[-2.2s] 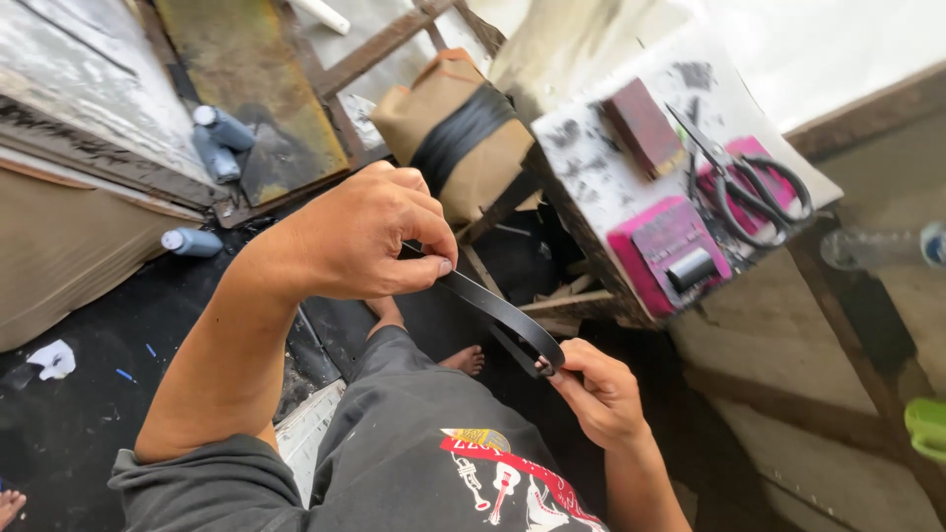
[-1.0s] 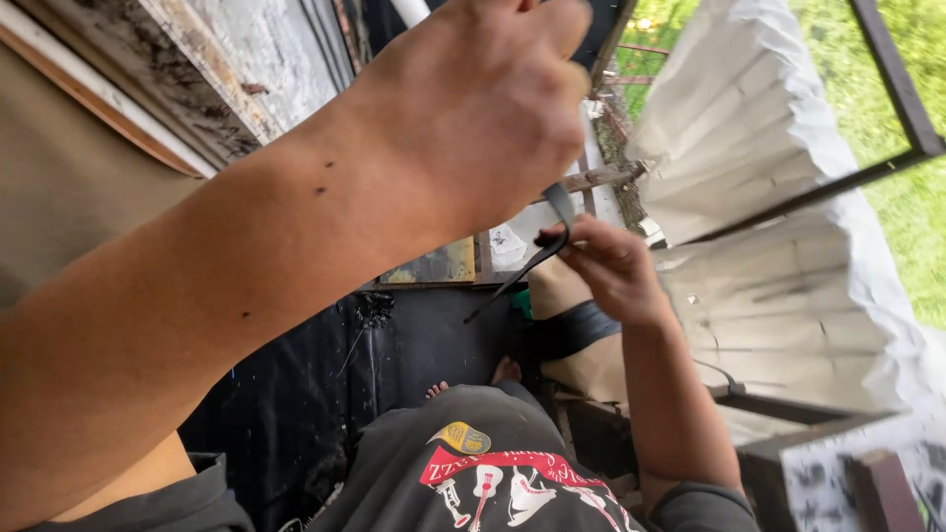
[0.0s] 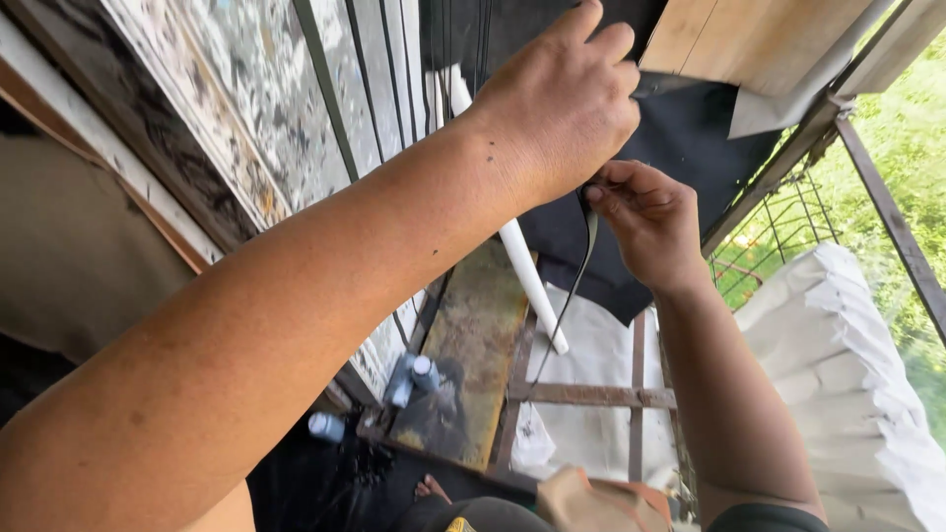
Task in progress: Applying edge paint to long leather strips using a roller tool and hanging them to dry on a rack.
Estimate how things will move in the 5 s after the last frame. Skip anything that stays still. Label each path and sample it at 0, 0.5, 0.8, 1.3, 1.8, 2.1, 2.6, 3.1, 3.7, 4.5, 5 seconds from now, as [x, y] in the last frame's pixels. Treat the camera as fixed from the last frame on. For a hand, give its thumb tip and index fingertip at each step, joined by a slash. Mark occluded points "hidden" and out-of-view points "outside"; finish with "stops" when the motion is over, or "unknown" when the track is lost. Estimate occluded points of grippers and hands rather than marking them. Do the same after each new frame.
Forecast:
black leather strip: [587, 254] [594, 116] [600, 75] [596, 10] outside outside outside outside outside outside outside
left hand: [594, 115]/[591, 129] outside outside outside outside outside outside outside outside outside outside
right hand: [590, 190]/[587, 180] outside outside outside outside outside outside outside outside outside outside

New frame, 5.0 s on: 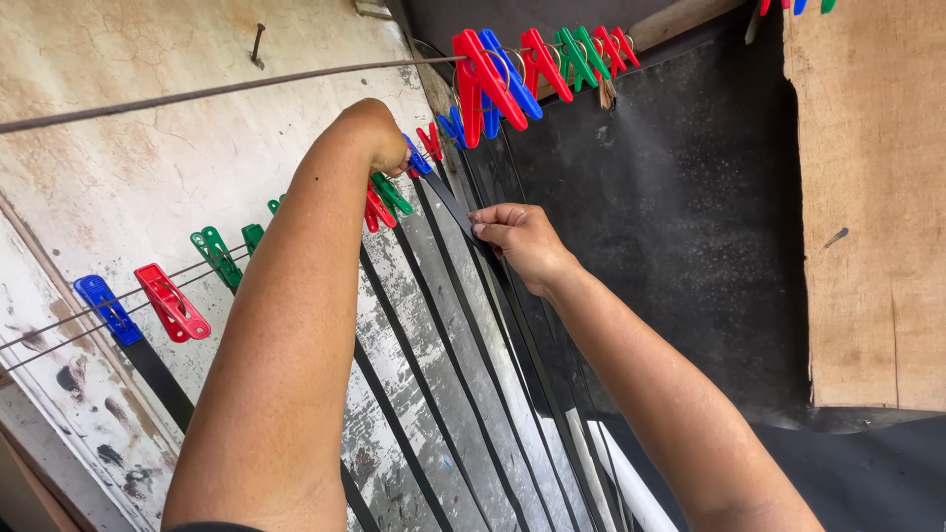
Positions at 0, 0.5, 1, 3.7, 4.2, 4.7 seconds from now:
black leather strip: [523, 332] [525, 334] [516, 331] [533, 445] [529, 478] [551, 518]
left hand: [395, 177]/[390, 169] [388, 150]/[391, 139] [403, 149]/[415, 135] unknown
right hand: [479, 230]/[469, 224] [478, 224]/[467, 218] [471, 226]/[463, 222] [537, 387]/[522, 366] [542, 412]/[517, 387] [572, 468]/[558, 459]

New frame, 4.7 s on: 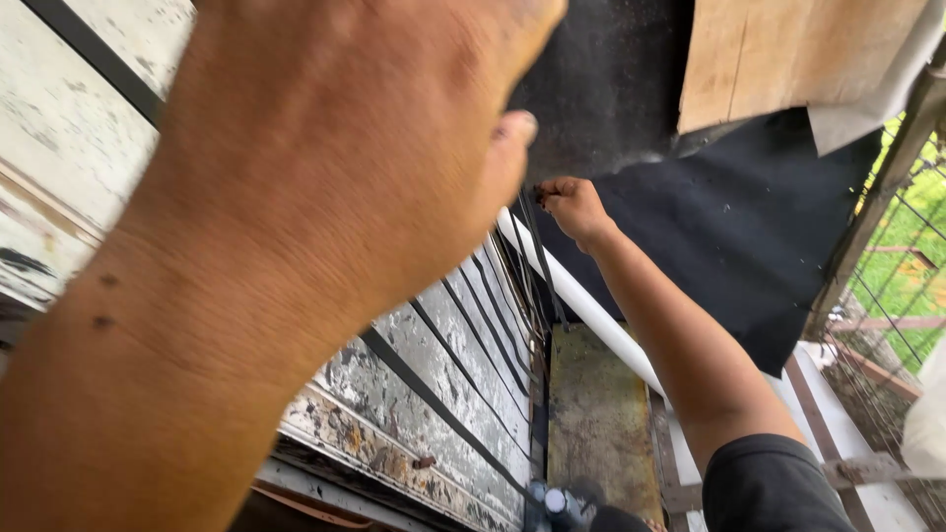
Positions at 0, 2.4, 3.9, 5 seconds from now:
left hand: [542, 121]/[532, 47] outside outside outside
right hand: [552, 205]/[538, 203] outside unknown

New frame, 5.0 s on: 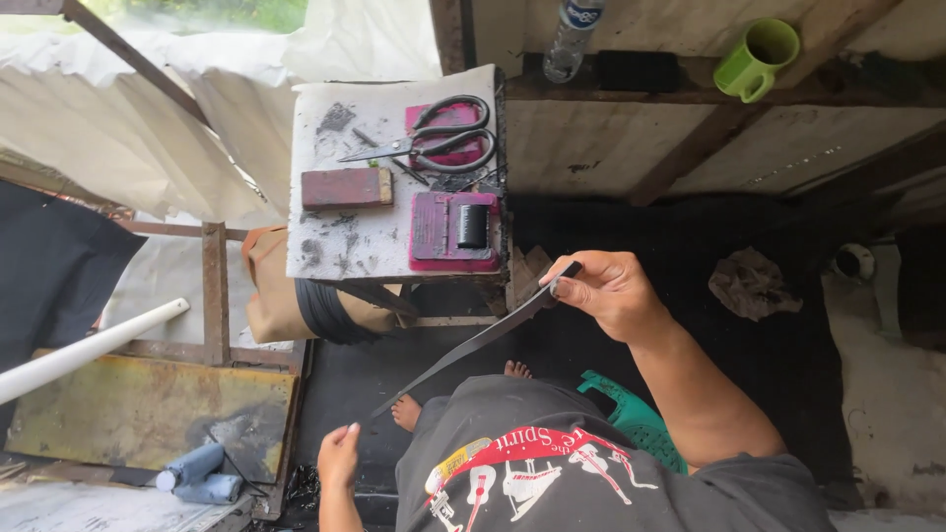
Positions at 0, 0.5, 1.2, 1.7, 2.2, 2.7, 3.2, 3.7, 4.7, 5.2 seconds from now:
black leather strip: [461, 350] [485, 336] [305, 249] [318, 234] [386, 229] [387, 225] [433, 226] [495, 223] [418, 226] [412, 226]
left hand: [355, 423]/[352, 422] [461, 353]/[468, 365] [272, 257]/[274, 244] [293, 240]/[293, 221] [364, 230]/[365, 225] [360, 222]/[365, 223] [413, 220]/[415, 222] [453, 223]/[459, 223] [395, 228]/[395, 221] [377, 226]/[380, 224]
right hand: [555, 287]/[544, 284] [513, 310]/[505, 310] [485, 225]/[483, 225] [468, 221]/[463, 222] [470, 218]/[465, 221] [467, 218]/[462, 224] [523, 217]/[516, 223] [574, 217]/[567, 222] [495, 213]/[480, 220] [494, 217]/[482, 225]

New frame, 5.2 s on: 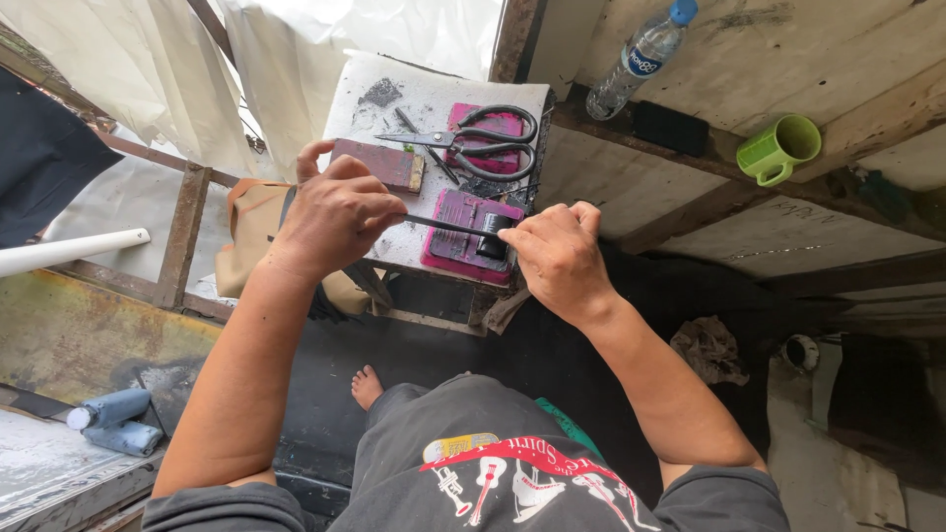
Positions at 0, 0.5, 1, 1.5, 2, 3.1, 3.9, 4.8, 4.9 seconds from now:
black leather strip: [436, 223] [514, 241] [528, 242] [474, 231] [434, 220] [546, 248] [525, 249] [451, 220] [464, 223]
left hand: [400, 213]/[403, 212] [465, 228]/[467, 229] [493, 231]/[495, 234] [441, 231]/[446, 222] [383, 210]/[388, 207] [496, 234]/[497, 238] [496, 240]/[497, 230] [400, 206]/[401, 205] [416, 208]/[415, 208]
right hand: [520, 235]/[507, 240] [588, 254]/[577, 257] [574, 257]/[568, 247] [537, 232]/[522, 234] [510, 230]/[496, 234] [607, 262]/[596, 257] [557, 252]/[542, 248] [527, 234]/[509, 235] [542, 237]/[525, 237]

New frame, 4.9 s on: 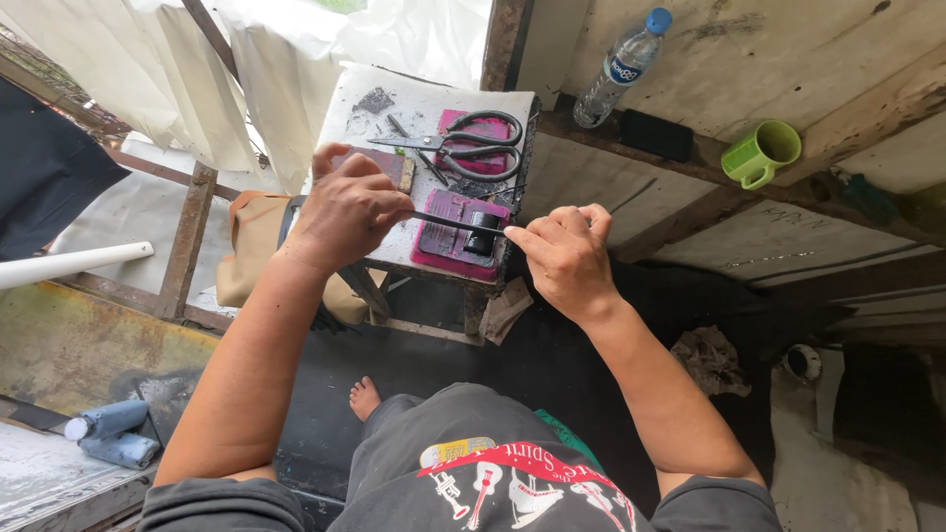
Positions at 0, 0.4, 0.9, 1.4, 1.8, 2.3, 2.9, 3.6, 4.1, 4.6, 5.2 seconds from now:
black leather strip: [455, 223] [522, 240] [543, 250] [518, 246] [442, 224] [436, 220] [519, 238] [553, 246] [496, 234] [438, 228] [512, 245]
left hand: [409, 210]/[408, 210] [462, 228]/[464, 230] [486, 230]/[491, 230] [497, 240]/[500, 232] [385, 214]/[384, 206] [379, 205]/[379, 202] [451, 221]/[454, 222] [496, 228]/[500, 223] [442, 226]/[441, 218] [365, 211]/[370, 205] [427, 222]/[429, 223]
right hand: [530, 236]/[513, 236] [595, 254]/[574, 254] [606, 259]/[593, 255] [543, 248]/[528, 242] [523, 235]/[509, 232] [518, 231]/[499, 233] [600, 251]/[578, 252] [613, 254]/[595, 246] [550, 244]/[533, 239] [514, 238]/[493, 237] [576, 254]/[554, 253]

